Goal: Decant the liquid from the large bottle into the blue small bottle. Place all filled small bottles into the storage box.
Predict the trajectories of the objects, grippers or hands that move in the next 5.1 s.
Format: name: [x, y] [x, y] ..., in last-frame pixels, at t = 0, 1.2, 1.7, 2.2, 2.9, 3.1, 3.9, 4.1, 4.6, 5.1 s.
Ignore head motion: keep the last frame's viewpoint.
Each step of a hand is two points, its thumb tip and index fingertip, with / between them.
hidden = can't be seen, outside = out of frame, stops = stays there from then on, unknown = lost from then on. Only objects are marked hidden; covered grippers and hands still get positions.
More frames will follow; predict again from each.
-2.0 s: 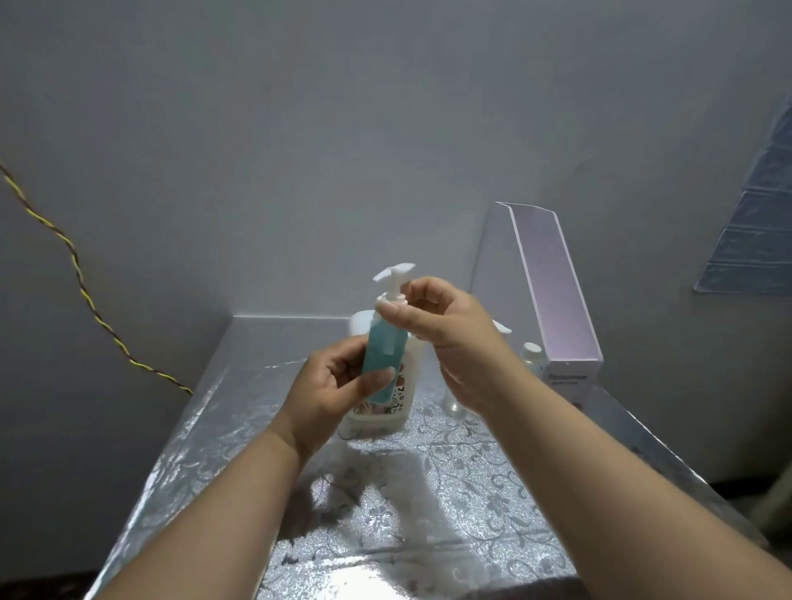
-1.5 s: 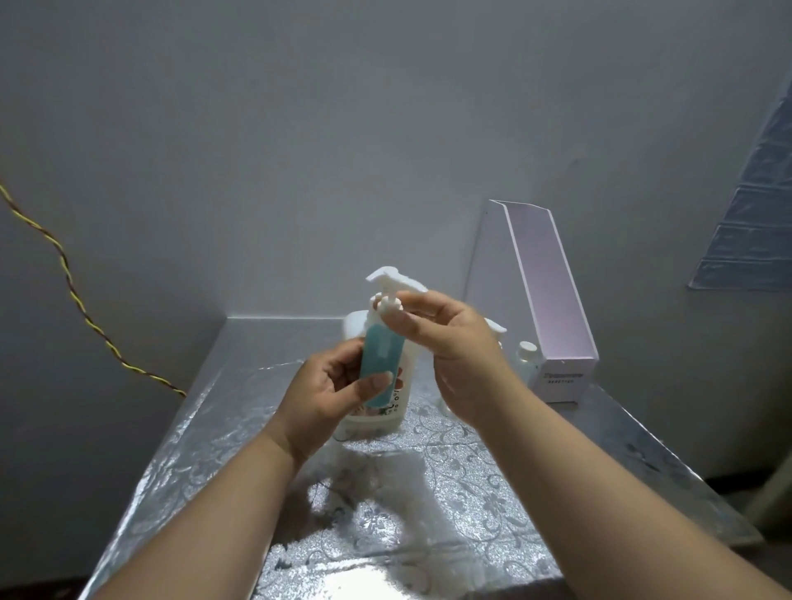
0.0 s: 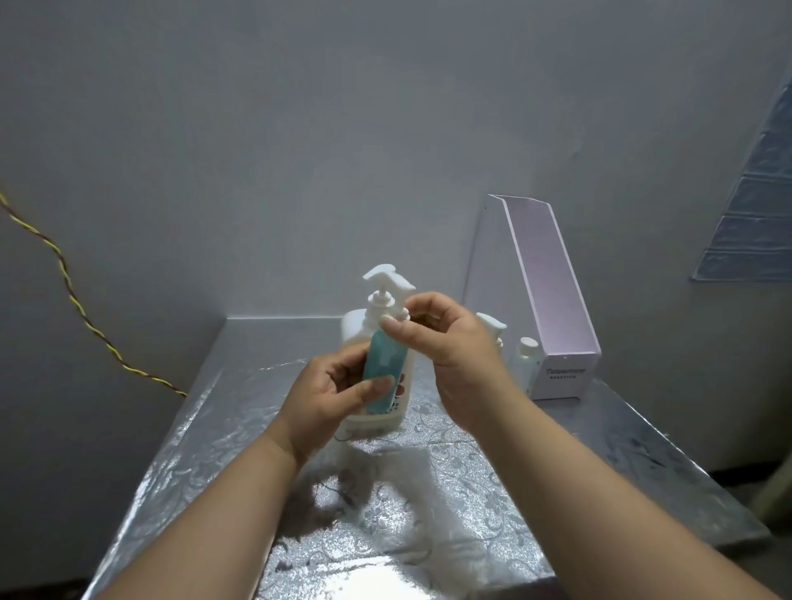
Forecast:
small blue bottle: [385, 365] [455, 376] [460, 400] stops
small white pump cap: [398, 297] [467, 317] [482, 348] stops
large white pump bottle: [370, 375] [370, 375] [370, 375] [406, 379] [628, 231] [627, 241] [623, 237] [613, 248] [568, 300] [562, 310]
left hand: [395, 374]/[404, 345] [411, 388]/[404, 344] [394, 383]/[332, 309] [406, 380]/[373, 337] [583, 267]/[550, 220] [563, 271]/[569, 226] [538, 265]/[519, 235] [532, 276]/[521, 246] [518, 297]/[518, 274] [543, 284]/[535, 263]
right hand: [381, 325]/[398, 312] [440, 332]/[451, 331] [452, 370]/[462, 356] [462, 414]/[474, 389] [562, 252]/[586, 199] [572, 251]/[600, 197] [590, 235]/[632, 210] [579, 246]/[623, 232] [539, 295]/[580, 294] [562, 339]/[553, 331]

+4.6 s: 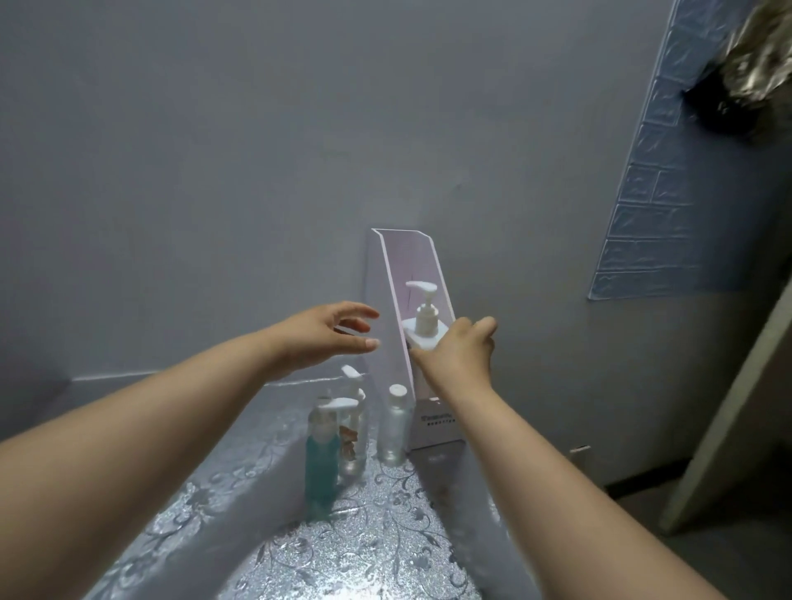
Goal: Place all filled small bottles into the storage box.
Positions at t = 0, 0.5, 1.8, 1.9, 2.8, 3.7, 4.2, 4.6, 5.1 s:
small blue bottle: [322, 469] [322, 469] [322, 469] [322, 469] [380, 350] [414, 326] [444, 339] [425, 371] [428, 382]
small white pump cap: [330, 414] [330, 414] [330, 414] [330, 414] [379, 288] [405, 269] [437, 293] [418, 333] [420, 331]
large white pump bottle: [424, 346] [426, 354] [413, 319] stops
small clear pump bottle with bear sticker: [351, 437] [351, 437] [349, 439] [350, 443] [434, 340] [425, 359] [425, 359] [425, 359] hidden
left hand: [377, 344]/[381, 318] [406, 327]/[406, 303] [355, 336]/[350, 346] [352, 348]/[338, 360] [383, 296]/[380, 297] [411, 264]/[421, 260] [426, 293]/[431, 249] [402, 328]/[410, 307] [372, 390]/[369, 362]
right hand: [410, 337]/[454, 332] [437, 381]/[434, 371] [340, 385]/[358, 388] [346, 382]/[360, 389] [430, 291]/[437, 289] [419, 272]/[403, 250] [434, 314]/[436, 300] [429, 343]/[431, 336] [382, 363]/[379, 349]

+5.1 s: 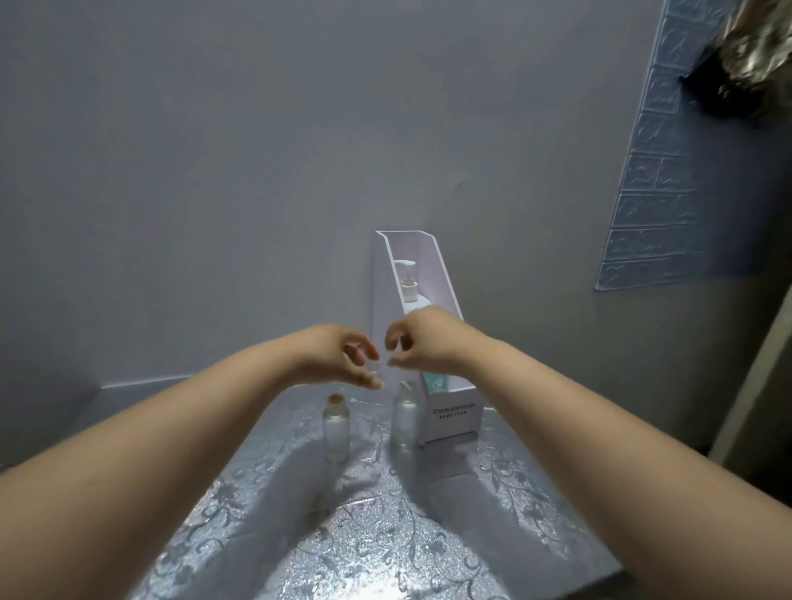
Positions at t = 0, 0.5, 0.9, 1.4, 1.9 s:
small clear bottle with white cap: [405, 418] [404, 393] [443, 355] [451, 370] hidden
small clear bottle with gold cap: [335, 429] [347, 422] [398, 319] [446, 336] hidden
left hand: [382, 385]/[379, 359] [353, 406]/[352, 392] [402, 298]/[388, 291] [449, 316]/[427, 316] [460, 368]/[459, 365]
right hand: [391, 359]/[388, 346] [408, 353]/[400, 347] [454, 315]/[441, 315] [483, 312]/[461, 297] [491, 332]/[466, 319]

